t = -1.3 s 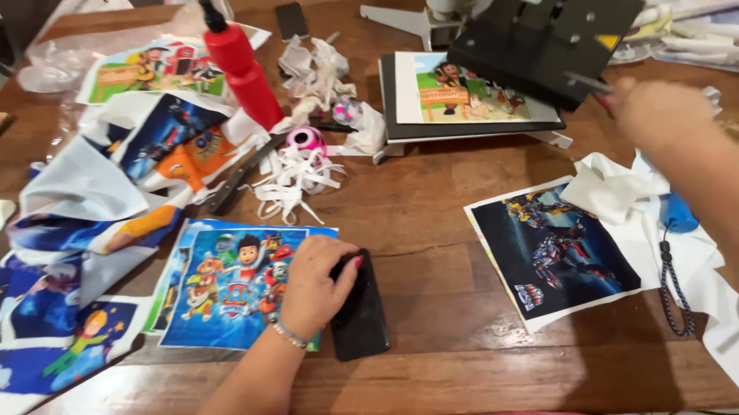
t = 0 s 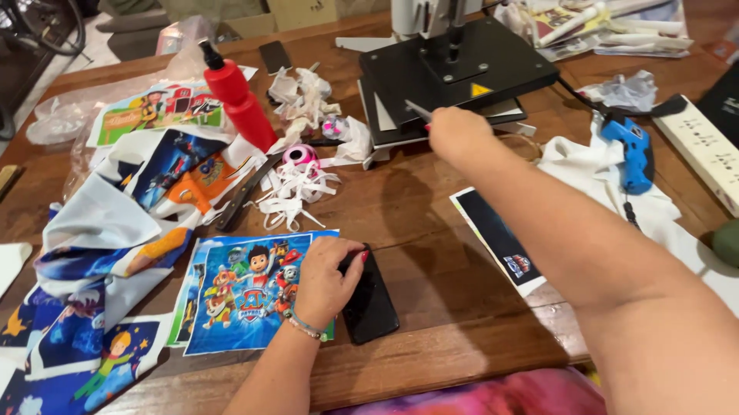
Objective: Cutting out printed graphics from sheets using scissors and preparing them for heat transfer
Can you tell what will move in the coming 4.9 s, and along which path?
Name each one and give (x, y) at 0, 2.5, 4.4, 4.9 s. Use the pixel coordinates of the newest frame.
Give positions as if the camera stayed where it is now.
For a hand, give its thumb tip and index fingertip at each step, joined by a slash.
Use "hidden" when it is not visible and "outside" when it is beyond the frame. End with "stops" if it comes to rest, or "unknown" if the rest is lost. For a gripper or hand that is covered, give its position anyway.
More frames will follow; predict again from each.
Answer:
gold-handled scissors: (427, 114) (424, 255) stops
black heat press top plate with handle: (456, 67) (429, 84) hidden hidden
left hand: (363, 253)/(364, 248) (362, 255)/(361, 251) (402, 308)/(402, 300) (395, 383)/(402, 367)
right hand: (436, 124)/(445, 131) (452, 55)/(472, 6) unknown

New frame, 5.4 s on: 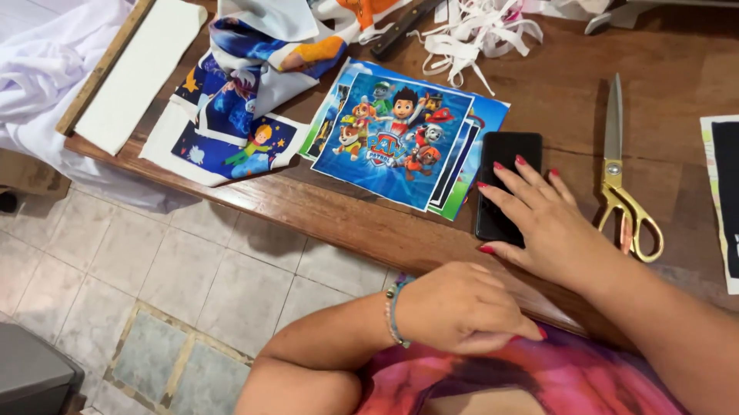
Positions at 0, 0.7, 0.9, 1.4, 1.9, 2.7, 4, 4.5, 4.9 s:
gold-handled scissors: (613, 179) (613, 179) (613, 179) (613, 179) (624, 178) outside outside outside outside
black smartphone: (508, 184) (563, 115) (556, 98) stops
Transformers printed fabric: (725, 202) (725, 202) (725, 202) (725, 202) (725, 202) (725, 202) (719, 222) (686, 218) (683, 212)
left hand: (516, 331)/(541, 335) (356, 127)/(346, 108) (400, 151)/(394, 114) (432, 162)/(425, 113) (610, 185)/(620, 179) outside (623, 250)/(636, 251) (605, 256)/(614, 251) (592, 298)/(672, 292)
right hand: (487, 250)/(483, 188) (528, 195)/(529, 150) (525, 185)/(519, 146) (677, 262)/(707, 223) (682, 303)/(682, 283) (674, 381)/(695, 350) outside outside outside

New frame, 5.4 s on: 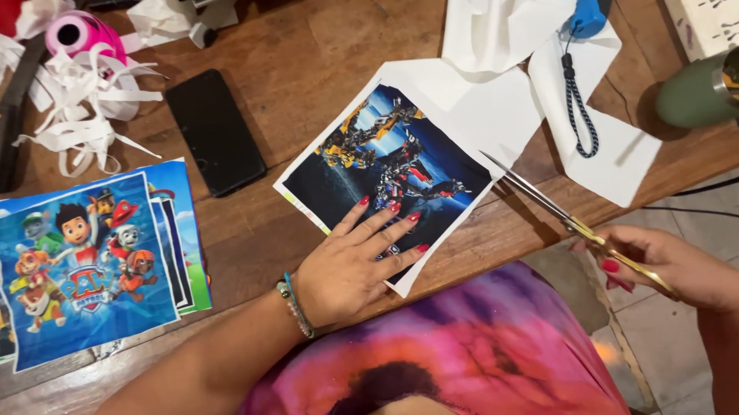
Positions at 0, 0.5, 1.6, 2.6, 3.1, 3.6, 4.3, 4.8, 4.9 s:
gold-handled scissors: (581, 229) (563, 214) (564, 215) (560, 210) (540, 196) (541, 196) (530, 187) (527, 182) (525, 180)
Transformers printed fabric: (385, 176) (386, 177) (384, 177) (386, 180) (386, 183) (389, 185) (391, 190) (385, 190) (383, 189)
left hand: (389, 286)/(422, 253) (389, 284)/(424, 255) (391, 284)/(427, 256) (392, 285)/(425, 259) (391, 290)/(423, 263) (395, 290)/(426, 265) (399, 306)/(428, 269) (396, 303)/(425, 268) (394, 299)/(423, 269)
right hand: (600, 269)/(576, 252) (582, 251)/(564, 240) (580, 253)/(570, 248) (573, 249)/(568, 244) (557, 237)/(551, 231) (556, 235)/(551, 235) (543, 227)/(540, 223) (539, 220)/(540, 221) (536, 216)/(536, 217)

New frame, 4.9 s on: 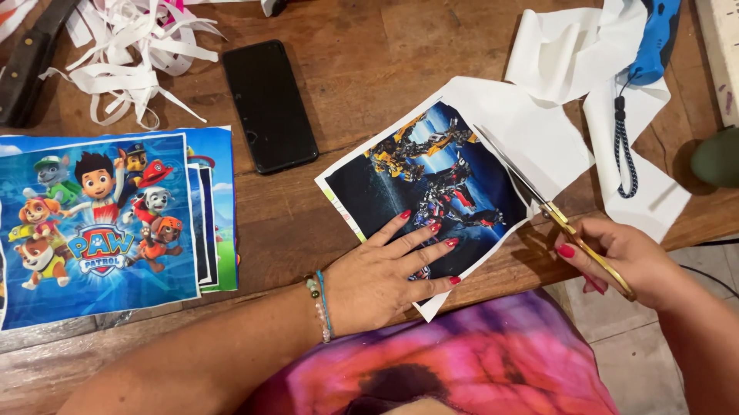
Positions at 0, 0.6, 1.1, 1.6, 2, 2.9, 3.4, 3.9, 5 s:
gold-handled scissors: (554, 213) (554, 206) (551, 204) (542, 196) (537, 191) (527, 173) (526, 168) (520, 159) (513, 147)
Transformers printed fabric: (427, 197) (436, 201) (433, 201) (438, 205) (434, 206) (435, 208) stops
left hand: (418, 308)/(454, 283) (422, 309)/(460, 288) (419, 312)/(458, 288) (427, 310)/(460, 295) (429, 310)/(462, 295) (434, 312)/(466, 301) stops
right hand: (561, 250)/(559, 251) (557, 242)/(555, 247) (555, 239)/(564, 249) (550, 231)/(544, 231) (544, 225)/(538, 226) (533, 211)/(530, 209) (533, 204)/(534, 211) (531, 194)/(534, 195) (525, 183)/(534, 185)

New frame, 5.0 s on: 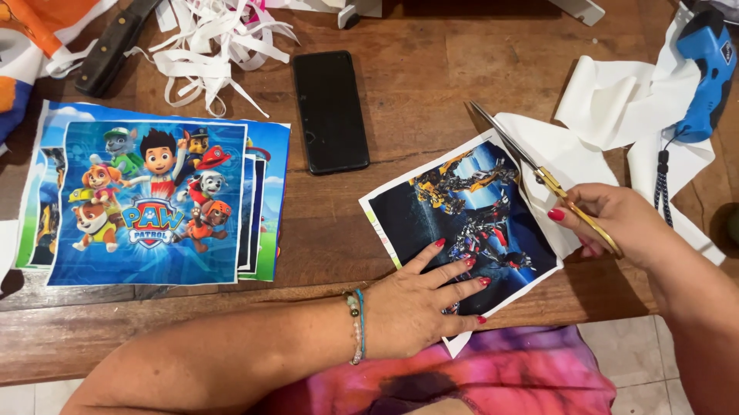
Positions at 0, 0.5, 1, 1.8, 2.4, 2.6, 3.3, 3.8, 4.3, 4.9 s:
gold-handled scissors: (545, 178) (579, 119) (624, 259) (593, 334) (597, 329) (595, 333) (579, 320) (580, 320) (576, 311) (580, 320)
Transformers printed fabric: (464, 231) (428, 242) (434, 239) stops
white fabric offcut: (566, 158) (568, 142) (577, 156) stops
left hand: (449, 328)/(482, 325) (359, 315)/(384, 314) (453, 310)/(466, 245) (466, 327)/(490, 252) (464, 337)/(494, 270) (468, 278)/(480, 214) (481, 310)/(497, 242) (481, 310)/(496, 243) (482, 311)/(494, 232) (484, 311)/(494, 229)
right hand: (554, 213)/(562, 217) (576, 161)/(593, 152) (630, 301)/(646, 269) (617, 370)/(611, 328) (607, 372)/(602, 336) (606, 377)/(593, 344) (582, 354)/(571, 335) (583, 355)/(571, 343) (579, 350)/(568, 335) (581, 357)/(571, 336)

